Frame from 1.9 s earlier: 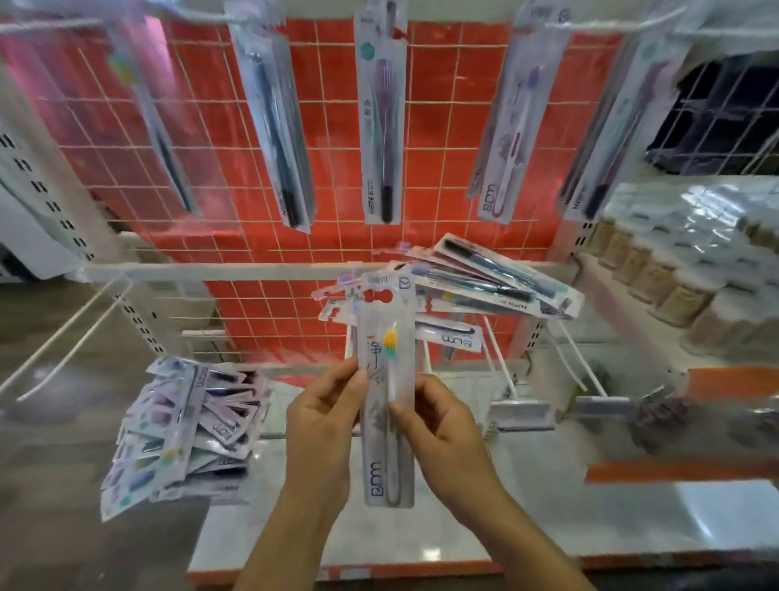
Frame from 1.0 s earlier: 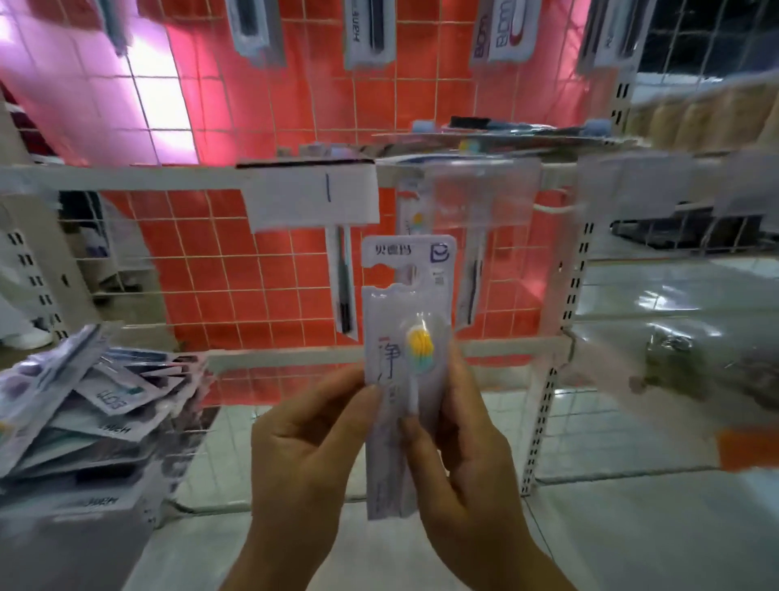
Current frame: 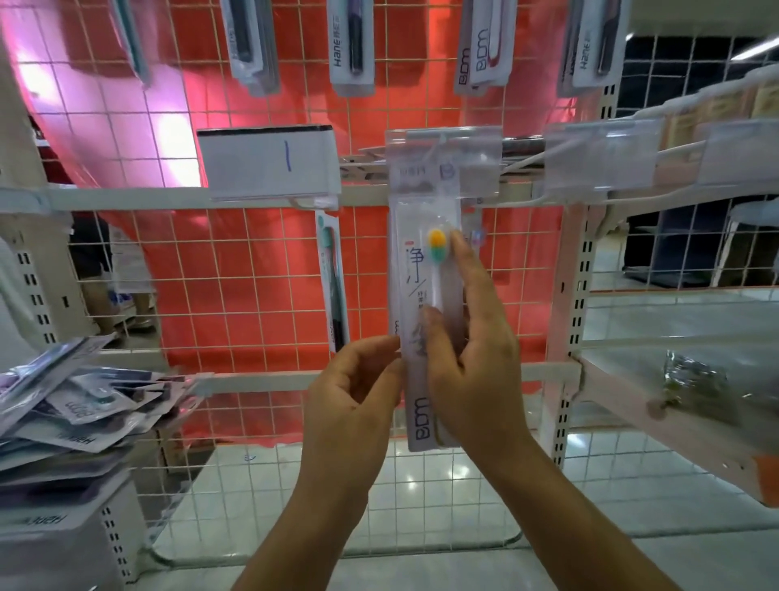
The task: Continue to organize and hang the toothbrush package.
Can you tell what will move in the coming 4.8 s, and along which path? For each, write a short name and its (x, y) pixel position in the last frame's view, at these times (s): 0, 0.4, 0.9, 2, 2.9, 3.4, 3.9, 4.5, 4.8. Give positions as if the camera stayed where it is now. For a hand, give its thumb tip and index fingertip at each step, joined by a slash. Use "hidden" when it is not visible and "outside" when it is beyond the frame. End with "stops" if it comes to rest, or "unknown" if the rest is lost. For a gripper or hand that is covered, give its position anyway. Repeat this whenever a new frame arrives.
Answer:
yellow-bristled white toothbrush package: (428, 311) (427, 319) (407, 275) (393, 171) hidden hidden hidden hidden hidden
blue Hane toothbrush package: (473, 138) (473, 138) (473, 138) (473, 138) (473, 138) (459, 137) (452, 150) (467, 52) (471, 37)
pink-and-blue-bristled white toothbrush package: (394, 131) (394, 131) (394, 131) (394, 131) (394, 131) (395, 149) (397, 131) (406, 62) (421, 17)
left hand: (403, 353)/(411, 333) (410, 356)/(415, 334) (403, 379)/(393, 353) (390, 268)/(409, 264) (426, 57)/(397, 72) (402, 130)/(380, 146) (402, 110)/(374, 124) (400, 57)/(402, 37) (432, 2)/(424, 1)
right hand: (427, 306)/(455, 233) (422, 301)/(442, 237) (404, 282)/(423, 231) (414, 263)/(412, 258) (505, 85)/(495, 96) (465, 132)/(466, 136) (471, 159)/(457, 135) (448, 35)/(458, 36) (467, 23)/(465, 16)

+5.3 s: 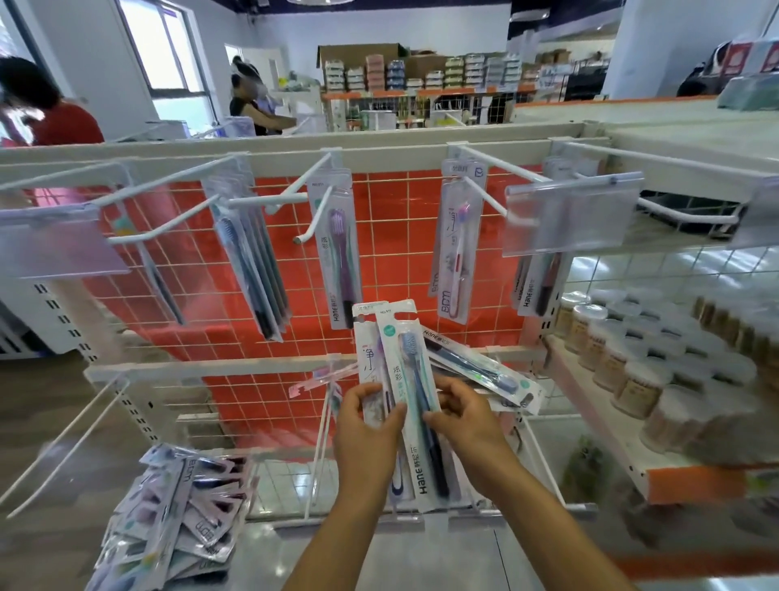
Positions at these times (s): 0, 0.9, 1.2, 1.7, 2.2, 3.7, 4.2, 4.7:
blue Hane toothbrush package: (416, 406) (217, 363) (196, 360) (185, 340) (243, 272) (244, 265) stops
pink-and-blue-bristled white toothbrush package: (382, 408) (228, 400) (213, 385) (211, 376) (188, 355) (295, 359) (294, 361) (343, 357)
left hand: (403, 400)/(385, 383) (229, 384)/(224, 380) (214, 376)/(209, 371) (212, 365)/(207, 363) (185, 354)/(179, 343) (279, 364)/(280, 353) (270, 356)/(281, 355) (324, 357)/(329, 350)
right hand: (422, 412)/(416, 381) (225, 365)/(217, 370) (192, 362)/(194, 370) (182, 345)/(182, 350) (254, 286)/(244, 290) (305, 361)/(295, 359) (303, 359)/(294, 362) (347, 352)/(333, 352)

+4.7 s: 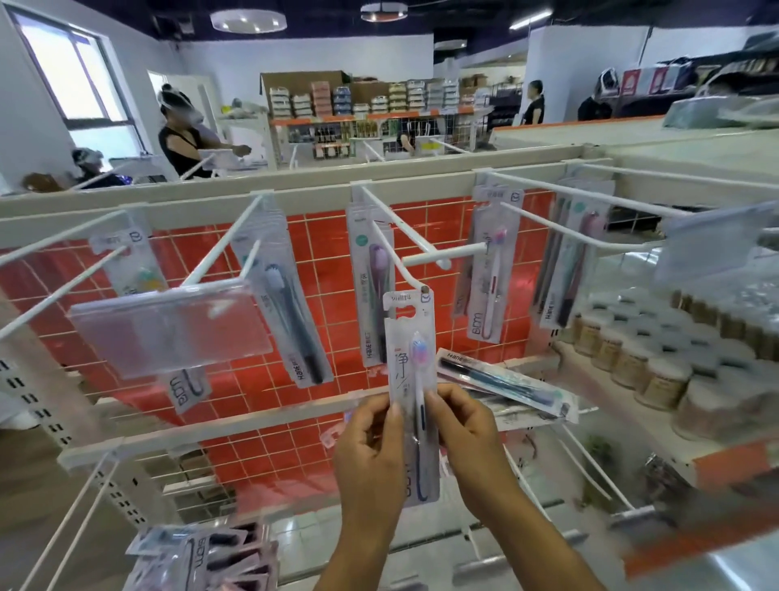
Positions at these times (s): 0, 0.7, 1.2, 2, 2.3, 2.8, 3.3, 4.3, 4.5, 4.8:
pink-and-blue-bristled white toothbrush package: (414, 397) (339, 441) (281, 489) outside outside outside outside outside outside (539, 579)
left hand: (398, 401)/(409, 394) (322, 424)/(332, 426) (261, 476)/(273, 475) (383, 562)/(390, 571) (420, 579)/(420, 571) outside outside unknown
right hand: (423, 392)/(407, 394) (346, 430)/(334, 423) (296, 491)/(278, 489) (412, 590)/outside (437, 579)/(426, 586) outside outside outside outside (550, 572)/(538, 560)

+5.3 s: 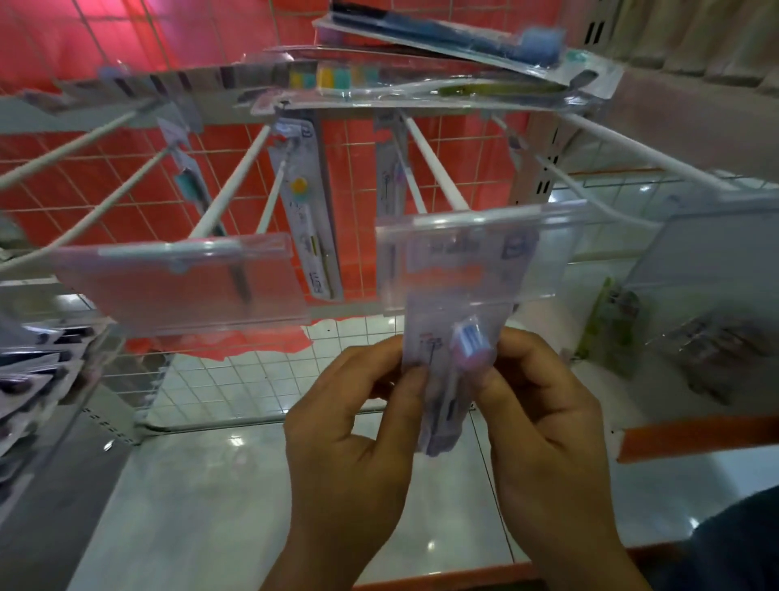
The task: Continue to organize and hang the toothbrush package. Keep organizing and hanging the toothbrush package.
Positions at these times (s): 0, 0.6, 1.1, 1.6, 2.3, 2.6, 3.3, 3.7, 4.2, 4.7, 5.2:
pink-and-blue-bristled white toothbrush package: (453, 359) (417, 303) (403, 247) (390, 196) (390, 196) (390, 196) hidden hidden hidden hidden hidden
blue Hane toothbrush package: (469, 43) (469, 43) (469, 43) (469, 43) (469, 43) (469, 43) (429, 32) (425, 66) (409, 103) (397, 109) (401, 59)
left hand: (425, 364)/(426, 317) (391, 298)/(381, 351) (382, 285)/(375, 275) (384, 328)/(365, 304) (370, 375)/(441, 309) unknown
right hand: (465, 355)/(445, 344) (430, 305)/(436, 318) unknown

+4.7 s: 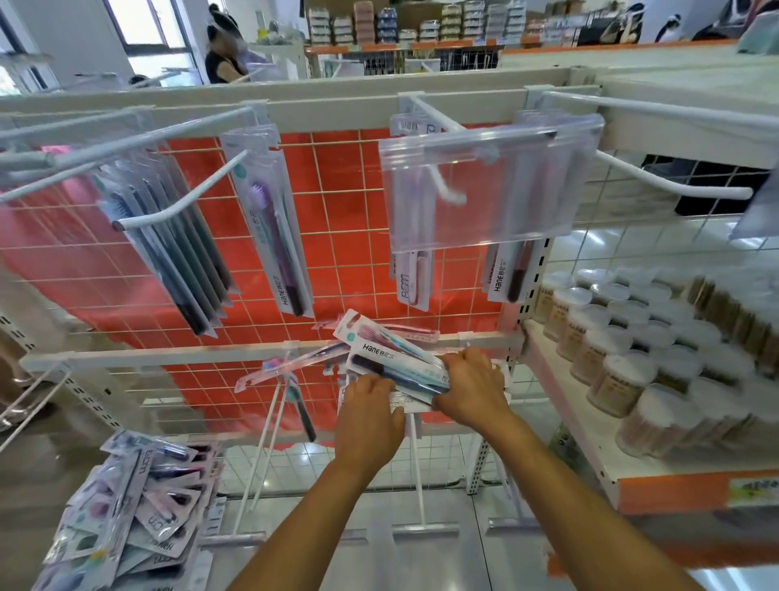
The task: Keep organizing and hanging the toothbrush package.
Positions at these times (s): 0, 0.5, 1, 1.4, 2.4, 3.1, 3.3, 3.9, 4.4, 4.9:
pink Hane toothbrush package: (402, 350) (402, 344) (404, 333) (426, 333) (610, 354) (674, 315) (685, 313) (708, 320) (664, 320) (561, 231)
blue Hane toothbrush package: (408, 373) (408, 370) (397, 371) (413, 390) (461, 395) (481, 390) (483, 387) (500, 395) (497, 397) (474, 384)
left hand: (401, 397)/(394, 373) (396, 396)/(389, 367) (409, 382)/(393, 363) (422, 383)/(423, 374) (475, 391)/(477, 384) (494, 390)/(500, 385) (499, 388)/(503, 387) (519, 394)/(524, 388) (517, 396)/(520, 389) (490, 384)/(492, 379)
right hand: (430, 397)/(442, 359) (446, 381)/(446, 372) (417, 390)/(423, 378) (452, 365)/(428, 372) (598, 335)/(582, 334) (658, 307)/(651, 300) (666, 309)/(654, 301) (696, 303)/(676, 301) (655, 301)/(639, 297) (559, 211)/(546, 216)

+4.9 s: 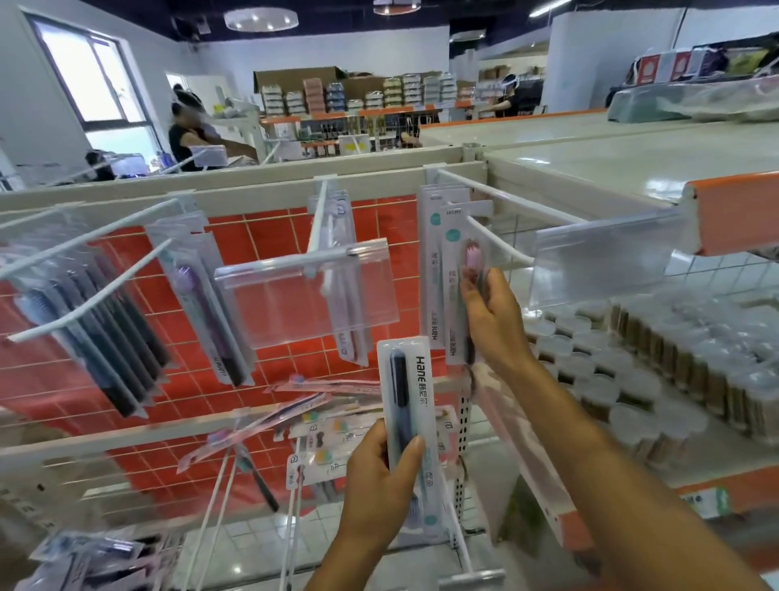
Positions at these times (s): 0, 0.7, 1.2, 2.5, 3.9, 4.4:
blue Hane toothbrush package: (411, 436) (381, 437) (343, 433) (42, 503) outside outside
left hand: (421, 435)/(423, 430) (362, 407)/(374, 404) (316, 433)/(325, 431) (30, 478)/(81, 468) outside outside
right hand: (460, 270)/(453, 274) (465, 365)/(467, 362) (393, 433)/(401, 398) (48, 420)/(31, 425) (40, 460)/(24, 465) (54, 464)/(35, 470)

